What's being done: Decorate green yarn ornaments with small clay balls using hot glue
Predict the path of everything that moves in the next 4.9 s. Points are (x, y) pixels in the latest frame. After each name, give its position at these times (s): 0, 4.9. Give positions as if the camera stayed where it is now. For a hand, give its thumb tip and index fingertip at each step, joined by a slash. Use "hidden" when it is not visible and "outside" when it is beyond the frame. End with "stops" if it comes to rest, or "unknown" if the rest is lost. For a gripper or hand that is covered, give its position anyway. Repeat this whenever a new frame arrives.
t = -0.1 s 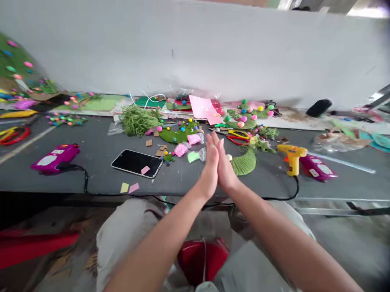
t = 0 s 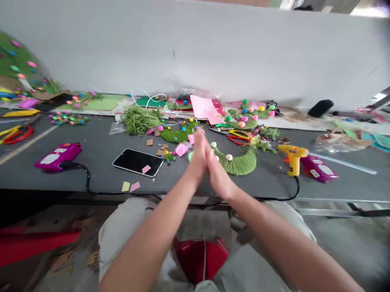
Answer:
left hand: (204, 137)/(199, 131) (183, 92)/(178, 89)

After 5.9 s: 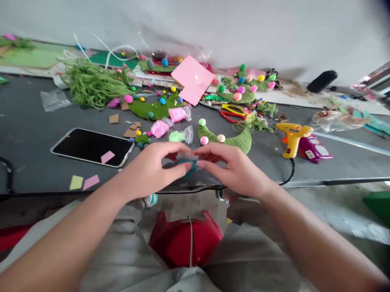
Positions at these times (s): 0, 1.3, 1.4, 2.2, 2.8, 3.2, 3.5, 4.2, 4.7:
small clear bag of teal clay: (190, 164) (196, 151) (196, 151) (201, 154) (202, 155) (202, 155) (195, 157) (193, 158) (192, 159)
left hand: (192, 163)/(191, 158) (204, 158)/(194, 168) (205, 159)/(196, 169) (199, 157)/(195, 167) (200, 156)/(190, 168) (199, 157)/(190, 171) (190, 158)/(176, 174) (190, 166)/(199, 148) (187, 166)/(203, 151)
right hand: (200, 161)/(195, 154) (197, 165)/(207, 167) (196, 166)/(207, 169) (204, 157)/(207, 165) (203, 154)/(208, 164) (205, 155)/(213, 166) (207, 153)/(213, 163) (210, 156)/(209, 161) (208, 161)/(203, 168)

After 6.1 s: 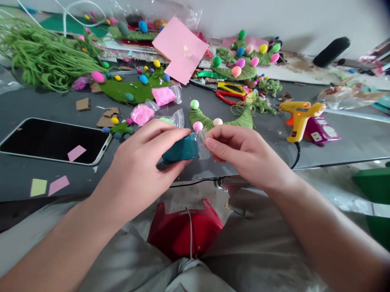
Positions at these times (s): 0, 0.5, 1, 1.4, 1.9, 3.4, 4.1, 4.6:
small clear bag of teal clay: (183, 149) (187, 153) (187, 150) (188, 150) (195, 157) (202, 158) (199, 151) (198, 147)
left hand: (183, 153)/(194, 135) (187, 158)/(199, 140) (186, 154)/(197, 137) (187, 156)/(196, 137) (191, 159)/(208, 144) (198, 159)/(215, 146) (205, 161)/(204, 136) (198, 155)/(199, 133)
right hand: (203, 141)/(206, 152) (197, 153)/(213, 156) (203, 151)/(218, 153) (208, 149)/(217, 155) (204, 156)/(216, 161) (207, 159)/(222, 161) (230, 144)/(223, 150) (214, 144)/(208, 144)

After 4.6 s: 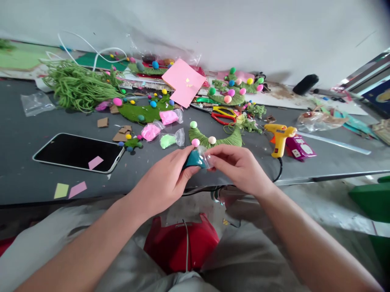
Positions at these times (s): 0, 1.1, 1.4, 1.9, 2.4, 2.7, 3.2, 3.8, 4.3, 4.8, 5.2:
small clear bag of teal clay: (195, 160) (190, 168) (192, 172) (194, 173) (194, 175) (196, 181) (194, 177) stops
left hand: (195, 166)/(197, 149) (195, 175)/(187, 171) (195, 179)/(187, 176) (197, 182)/(189, 180) (196, 183)/(187, 179) (199, 188)/(190, 185) (192, 187)/(186, 182) (186, 184)/(186, 179) (187, 181)/(188, 178) (189, 179)/(186, 175) (188, 180)/(187, 173)
right hand: (207, 158)/(203, 158) (203, 170)/(207, 170) (205, 174)/(208, 175) (208, 171)/(211, 173) (205, 173)/(209, 173) (200, 177)/(208, 178) (214, 164)/(210, 166) (205, 177)/(206, 179) (201, 174)/(202, 182) (202, 170)/(205, 177) (207, 170)/(211, 175)

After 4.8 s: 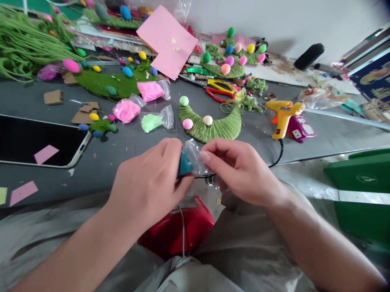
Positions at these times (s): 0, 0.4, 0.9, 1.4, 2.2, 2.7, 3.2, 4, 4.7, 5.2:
small clear bag of teal clay: (188, 161) (187, 164) (181, 160) (179, 158) (185, 159) (188, 154) (185, 168) (190, 165) (194, 158) (193, 158)
left hand: (180, 169)/(177, 165) (180, 170)/(178, 162) (180, 166)/(182, 153) (175, 163)/(177, 152) (173, 164)/(174, 164) (181, 165)/(183, 148) (191, 178)/(187, 175) (198, 177)/(196, 164) (197, 173)/(193, 157) (194, 164)/(192, 155)
right hand: (197, 158)/(201, 166) (203, 158)/(209, 164) (204, 161)/(198, 154) (196, 166)/(197, 167) (199, 153)/(189, 151) (186, 165)/(186, 150) (185, 194)/(181, 144) (197, 180)/(189, 150) (197, 178)/(193, 147) (197, 169)/(197, 155)

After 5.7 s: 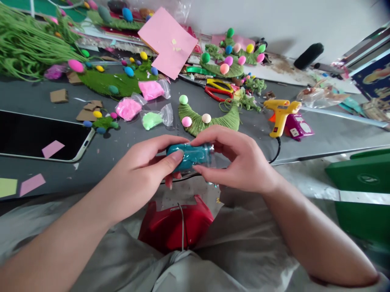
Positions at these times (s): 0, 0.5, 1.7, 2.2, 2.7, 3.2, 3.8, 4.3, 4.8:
small clear bag of teal clay: (190, 156) (185, 152) (180, 139) (184, 144) (188, 147) (190, 149) (185, 142) (190, 146) (191, 146)
left hand: (190, 151)/(190, 143) (185, 145)/(187, 141) (180, 139)/(177, 133) (180, 149)/(183, 137) (187, 152)/(190, 142) (186, 154)/(188, 145) (181, 144)/(180, 135) (191, 146)/(189, 139) (189, 148)/(189, 140)
right hand: (197, 168)/(192, 149) (192, 175)/(190, 128) (203, 150)/(210, 152) (212, 137)/(218, 145) (204, 138)/(215, 142) (205, 138)/(213, 143) (215, 147)/(213, 135) (210, 163)/(203, 133) (214, 159)/(207, 136)

